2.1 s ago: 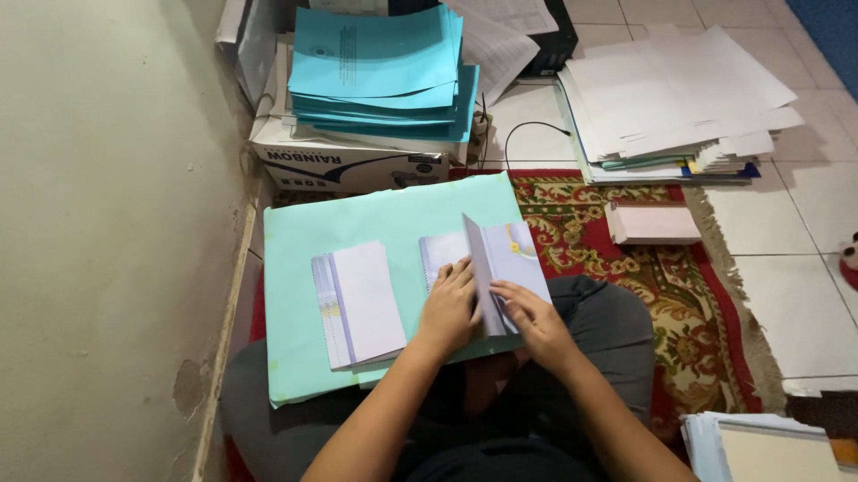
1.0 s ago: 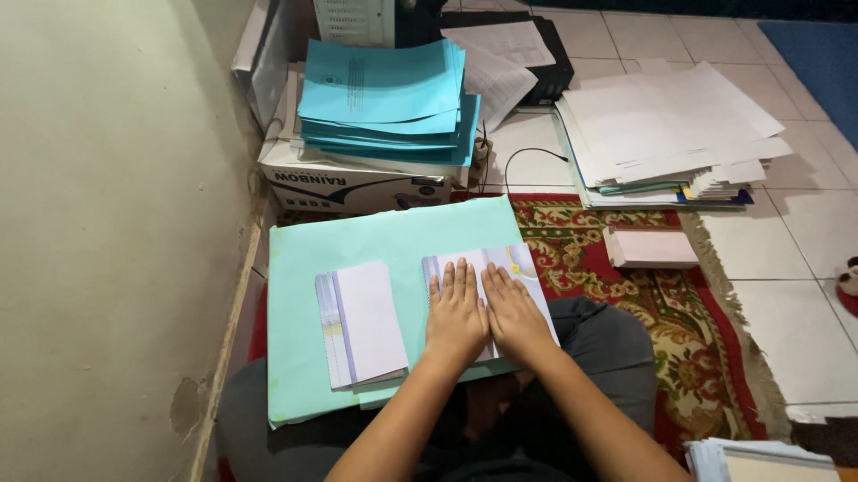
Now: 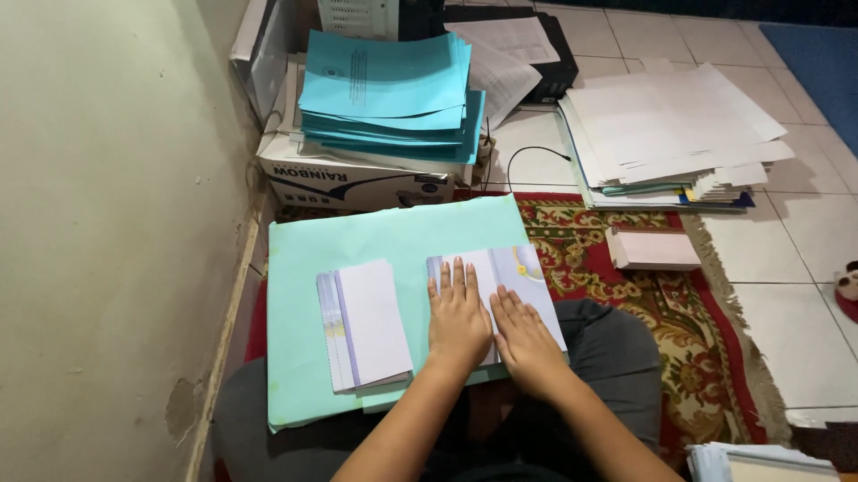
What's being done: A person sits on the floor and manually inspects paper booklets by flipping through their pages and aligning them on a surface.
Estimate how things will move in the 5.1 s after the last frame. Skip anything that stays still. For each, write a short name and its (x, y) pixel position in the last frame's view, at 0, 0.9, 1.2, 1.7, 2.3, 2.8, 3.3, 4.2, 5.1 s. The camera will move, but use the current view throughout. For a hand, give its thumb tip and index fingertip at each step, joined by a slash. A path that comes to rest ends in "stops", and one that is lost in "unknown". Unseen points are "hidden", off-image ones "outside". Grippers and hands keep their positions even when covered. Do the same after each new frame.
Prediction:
left hand: (482, 306)/(466, 267) (481, 308)/(471, 268) (479, 305)/(471, 269) (480, 307)/(471, 269) (479, 306)/(470, 267) (481, 302)/(471, 265) (484, 288)/(477, 251) (477, 288)/(468, 255) (475, 290)/(466, 255)
right hand: (497, 336)/(496, 294) (492, 313)/(487, 274) (481, 285)/(483, 250) (487, 297)/(484, 261) (499, 337)/(493, 297) (489, 304)/(488, 266) (495, 352)/(494, 307) (497, 326)/(492, 287) (501, 333)/(496, 292)

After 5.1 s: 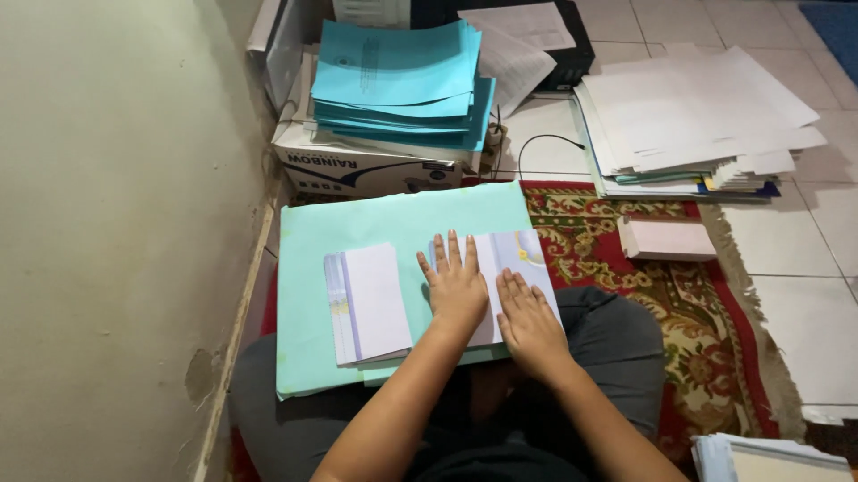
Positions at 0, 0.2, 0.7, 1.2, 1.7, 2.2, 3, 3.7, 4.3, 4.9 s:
lavender and white printed card: (465, 291) (462, 291) (465, 292) (467, 295) (469, 294) (467, 291) (465, 306) (371, 306) stops
left hand: (476, 273)/(469, 239) (491, 287)/(496, 252) (492, 274)/(484, 243) (487, 297)/(481, 263) (487, 296)/(480, 263) (498, 267)/(488, 238) (471, 360)/(494, 330) (413, 363)/(412, 319) (496, 311)/(491, 271) (500, 308)/(491, 269)
right hand: (501, 316)/(498, 277) (499, 317)/(495, 277) (501, 313)/(497, 274) (495, 290)/(490, 254) (488, 269)/(480, 236) (505, 327)/(499, 285) (510, 312)/(514, 277) (500, 319)/(511, 280) (509, 316)/(517, 282) (531, 306)/(556, 276)

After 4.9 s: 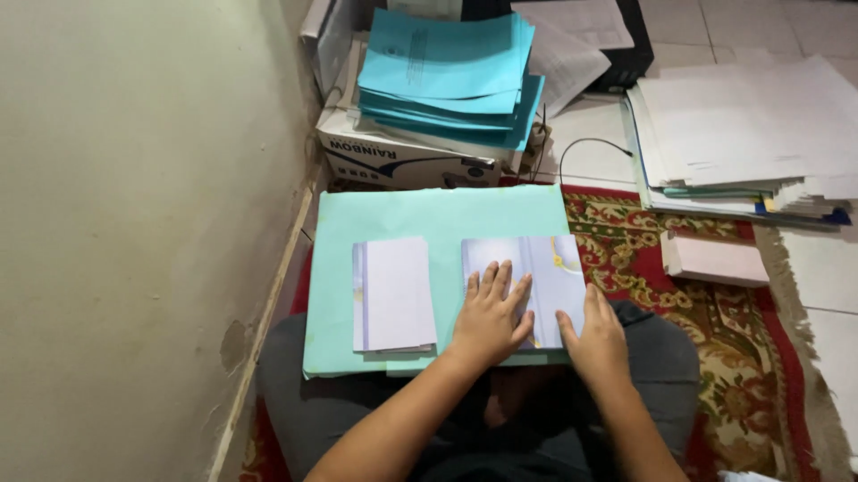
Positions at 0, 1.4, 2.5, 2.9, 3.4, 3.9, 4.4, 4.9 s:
lavender and white printed card: (526, 292) (501, 296) stops
left hand: (530, 314)/(524, 274) (508, 289)/(523, 256) (511, 287)/(511, 250) (510, 287)/(509, 250) (511, 284)/(508, 251) (522, 290)/(528, 255) (521, 280)/(515, 244) (521, 278)/(516, 244)
right hand: (562, 315)/(592, 287) (534, 299)/(522, 263) (525, 306)/(523, 269) (522, 297)/(522, 260) (515, 278)/(514, 244) (530, 324)/(529, 283) (530, 299)/(528, 261) (534, 325)/(530, 286)

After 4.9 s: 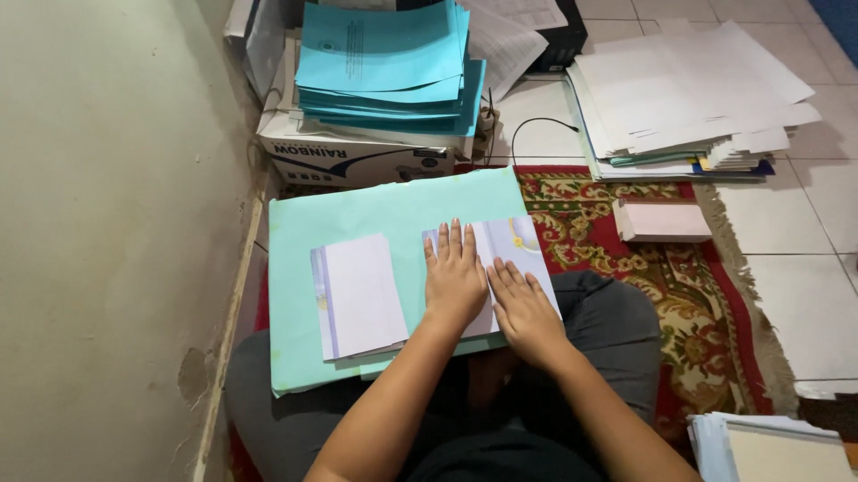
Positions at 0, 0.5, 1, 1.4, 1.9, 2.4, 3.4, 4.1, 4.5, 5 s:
left hand: (477, 261)/(469, 228) (478, 258)/(471, 226) (477, 247)/(468, 221) (478, 246)/(469, 220) (491, 283)/(495, 249) (481, 251)/(474, 222) (475, 258)/(472, 225) (478, 255)/(474, 222) (479, 249)/(473, 222) (495, 246)/(474, 224)
right hand: (496, 306)/(488, 269) (483, 254)/(477, 222) (494, 294)/(484, 260) (491, 272)/(484, 237) (498, 310)/(492, 271) (495, 315)/(490, 273) (498, 300)/(485, 264) (494, 281)/(489, 245) (492, 275)/(481, 242) (490, 276)/(486, 240)

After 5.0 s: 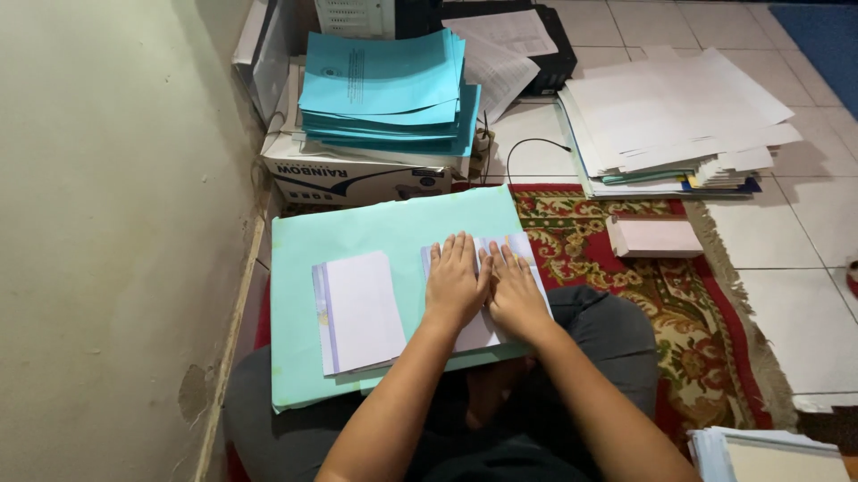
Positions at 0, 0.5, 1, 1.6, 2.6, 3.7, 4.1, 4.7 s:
lavender and white printed card: (457, 296) (461, 305) (386, 302) (365, 309) stops
left hand: (491, 260)/(469, 240) (502, 373)/(491, 306) (400, 340)/(417, 314) (475, 303)/(478, 273) (493, 304)/(485, 264) (478, 277)/(482, 271) (490, 280)/(480, 272) (476, 289)/(483, 280)
right hand: (487, 290)/(482, 255) (502, 292)/(500, 262) (492, 296)/(495, 266) (492, 296)/(497, 268) (527, 300)/(534, 274) (494, 313)/(485, 286) (583, 272)/(582, 241) (512, 306)/(507, 273)

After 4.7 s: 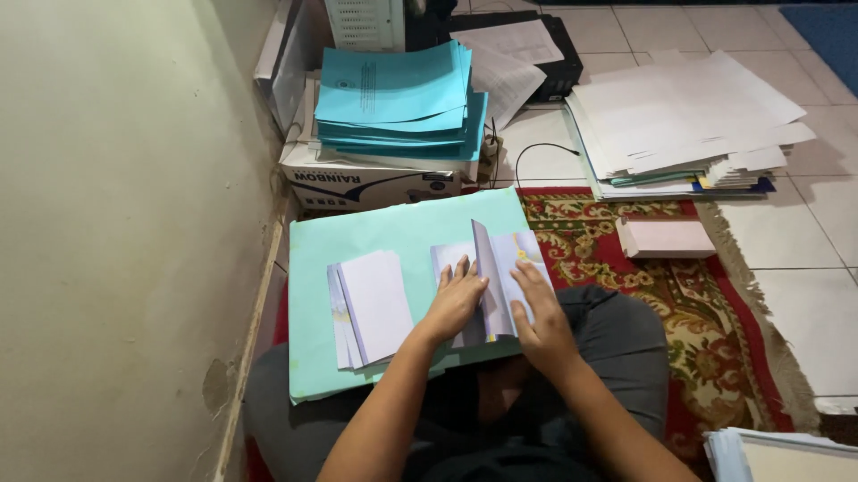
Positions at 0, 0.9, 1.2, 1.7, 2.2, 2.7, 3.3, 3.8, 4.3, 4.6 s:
lavender and white printed card: (483, 288) (464, 293) (463, 293) (467, 293) (466, 295) (466, 295) (467, 293) (467, 291) (469, 291) (469, 298)
left hand: (481, 288)/(488, 280) (480, 298)/(477, 261) (480, 297)/(476, 260) (481, 293)/(477, 259) (478, 297)/(474, 262) (477, 297)/(474, 262) (476, 292)/(471, 259) (479, 295)/(472, 259) (487, 296)/(482, 256) (492, 272)/(487, 241)
right hand: (515, 302)/(509, 271) (505, 300)/(484, 262) (481, 263)/(471, 233) (497, 317)/(489, 279) (481, 269)/(480, 235) (495, 317)/(489, 277) (485, 281)/(484, 245) (487, 290)/(484, 254) (495, 294)/(494, 257) (507, 326)/(500, 285)

